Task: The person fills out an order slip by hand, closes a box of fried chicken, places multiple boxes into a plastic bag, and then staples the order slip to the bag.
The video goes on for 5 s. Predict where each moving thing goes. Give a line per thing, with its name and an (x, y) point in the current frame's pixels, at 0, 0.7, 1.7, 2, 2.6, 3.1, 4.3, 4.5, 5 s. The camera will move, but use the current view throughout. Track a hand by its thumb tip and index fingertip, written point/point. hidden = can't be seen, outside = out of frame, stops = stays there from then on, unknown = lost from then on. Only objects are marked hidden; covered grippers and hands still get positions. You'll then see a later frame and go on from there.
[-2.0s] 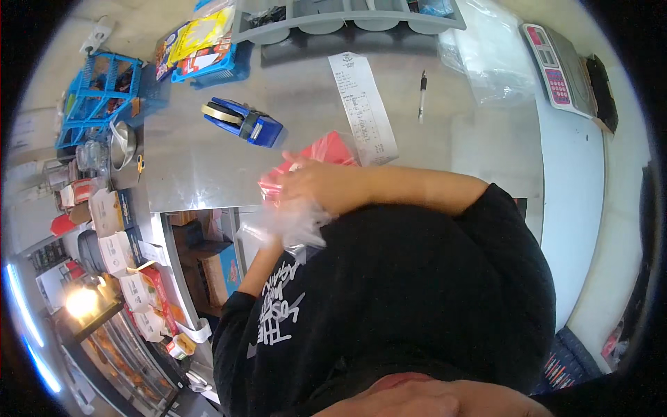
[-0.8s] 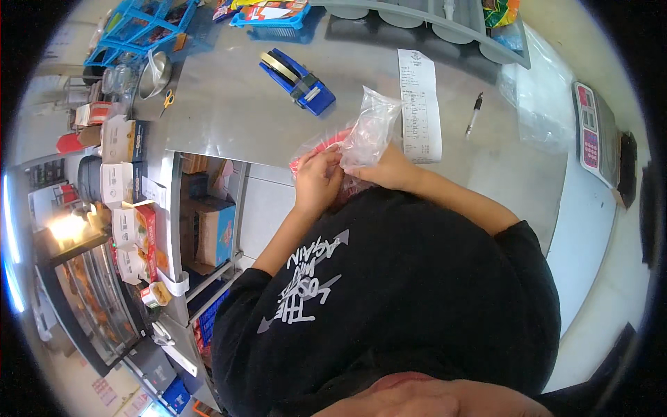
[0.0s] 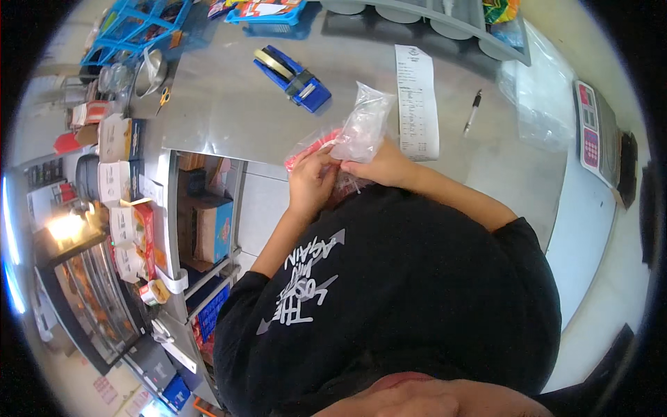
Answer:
red food box in a clear plastic bag: (339, 154) (335, 155) (335, 156) (339, 152) (355, 157) stops
long white order receipt: (417, 102) (417, 102) (417, 102) (417, 102) (417, 102) (374, 94) (264, 168) (300, 188) (315, 175)
left hand: (333, 166)/(332, 159) (333, 167)/(334, 161) (332, 179)/(328, 172) (342, 174)/(334, 166) (319, 88)/(312, 75) (335, 103)/(328, 89) (267, 152)/(251, 114) (293, 166)/(266, 160) (332, 183)/(329, 156)
right hand: (347, 168)/(341, 142) (342, 170)/(340, 147) (346, 171)/(337, 150) (346, 171)/(335, 150) (390, 67)/(395, 56) (348, 78)/(351, 65) (340, 82)/(342, 85) (338, 110)/(338, 115) (302, 162)/(308, 149)

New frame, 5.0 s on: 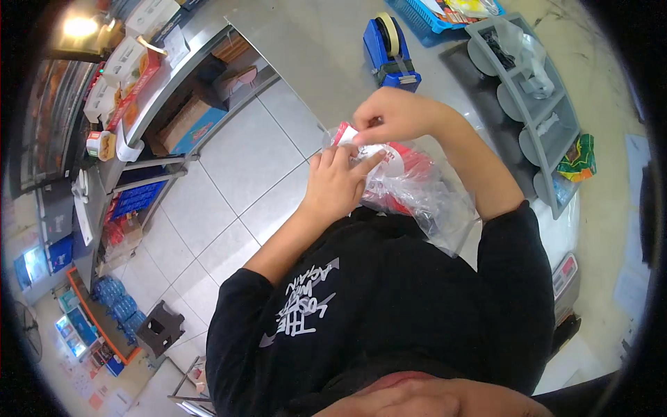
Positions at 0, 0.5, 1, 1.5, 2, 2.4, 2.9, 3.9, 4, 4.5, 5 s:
red food box in a clear plastic bag: (396, 179) (396, 179) (396, 179) (396, 179) (388, 161) (401, 159) (458, 274) (376, 377) (374, 377) (375, 382) (378, 396)
long white order receipt: (363, 162) (358, 164) (358, 164) (358, 164) (344, 157) (339, 156) (398, 264) (398, 373) (397, 373) (396, 383) (398, 407)
left hand: (359, 176)/(379, 154) (350, 167)/(354, 140) (394, 53)/(406, 75) (390, 67)/(391, 74) (325, 142)/(336, 125) (375, 135)/(392, 100) (474, 284)/(473, 262) outside outside (394, 368)/(397, 360) (390, 393)/(398, 399)
right hand: (360, 140)/(371, 134) (409, 124)/(423, 137) (447, 162)/(443, 161) (437, 136)/(434, 139) (386, 198)/(394, 195) (360, 262)/(359, 263) (350, 347)/(351, 343) (368, 384)/(371, 375) (369, 385)/(371, 376) (367, 391)/(369, 383) (370, 391)/(374, 383)

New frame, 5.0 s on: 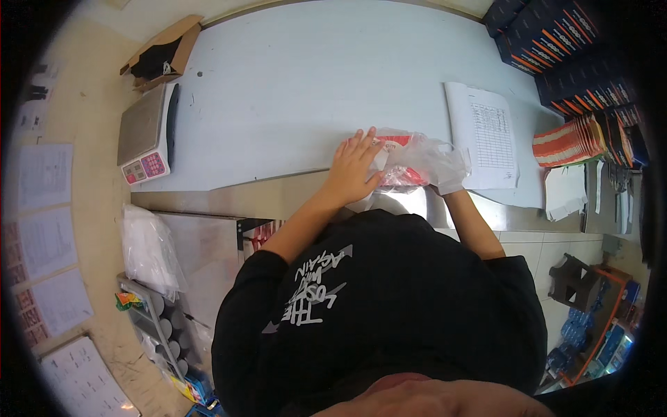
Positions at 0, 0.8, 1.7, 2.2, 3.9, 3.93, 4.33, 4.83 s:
red food box in a clear plastic bag: (406, 162) (407, 164) hidden outside hidden hidden hidden hidden
long white order receipt: (370, 167) (370, 161) hidden outside hidden hidden hidden hidden
left hand: (379, 171)/(378, 143) (367, 150)/(371, 129) (316, 138)/(303, 122) (313, 143)/(300, 128) (312, 170)/(300, 153) (307, 182)/(297, 167) (302, 257)/(299, 251) (318, 299)/(313, 298)

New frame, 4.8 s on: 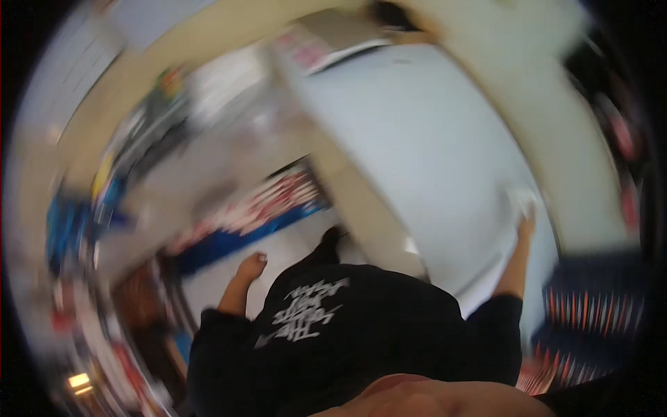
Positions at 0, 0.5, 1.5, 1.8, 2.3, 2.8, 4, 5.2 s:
black and white pen: hidden hidden hidden hidden hidden hidden (237, 111) (143, 391)
long white order receipt: hidden (154, 396) (154, 396) (155, 398) (159, 399) (137, 405) (127, 359) (149, 393)
left hand: (262, 265)/(259, 260) (282, 412)/(279, 408) (171, 400)/(171, 401) (166, 404)/(165, 407) (167, 404)/(171, 409) (149, 416)/(148, 410) (131, 369)/(124, 361) (157, 395)/(150, 394)
right hand: (516, 207)/(522, 196) (393, 161)/(394, 147) (116, 303)/(113, 302) (98, 270)/(98, 267) (118, 347)/(121, 341) (120, 355)/(117, 351) (230, 156)/(233, 148) (145, 392)/(146, 391)

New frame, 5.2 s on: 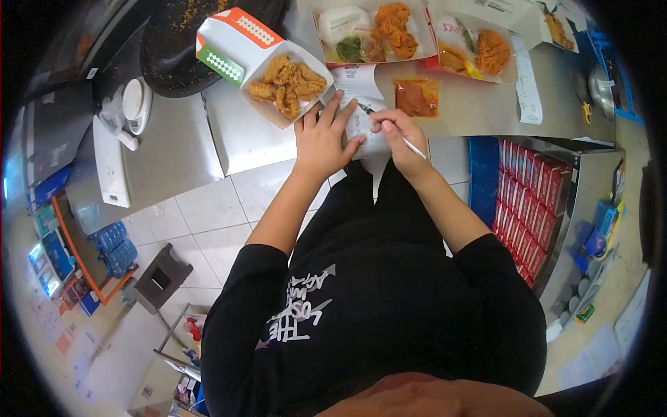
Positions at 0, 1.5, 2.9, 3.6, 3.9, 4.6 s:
black and white pen: (394, 131) (411, 133) (410, 136) (406, 115) (406, 130) (410, 124)
long white order receipt: (361, 109) (366, 109) (372, 106) (373, 119) (372, 117) (375, 110)
left hand: (359, 139)/(355, 106) (370, 152)/(353, 100) stops
right hand: (382, 128)/(376, 115) (383, 120)/(391, 126) (382, 125)/(391, 129) (381, 103)/(384, 95) (378, 120)/(386, 120) (381, 116)/(385, 109)

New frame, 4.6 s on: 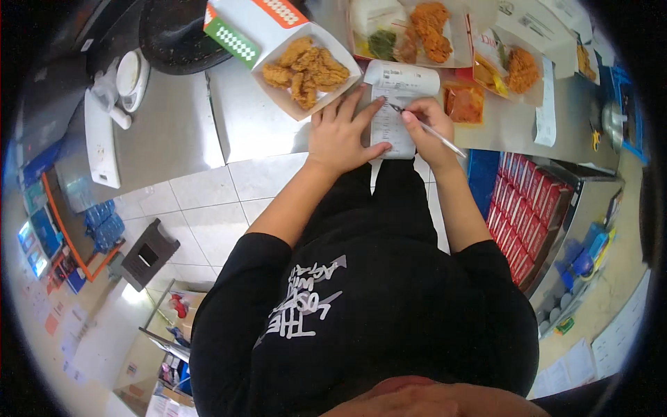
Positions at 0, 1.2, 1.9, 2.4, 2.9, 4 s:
black and white pen: (429, 129) (421, 136) (417, 141) (422, 143) (453, 127) (428, 100)
long white order receipt: (396, 109) (396, 105) (405, 97) (411, 92) (418, 97) (580, 125)
right hand: (401, 116)/(406, 109) (398, 127)/(402, 123) (394, 121)/(401, 122) (394, 129)/(399, 130) (436, 101)/(452, 96) (579, 112)/(581, 99)

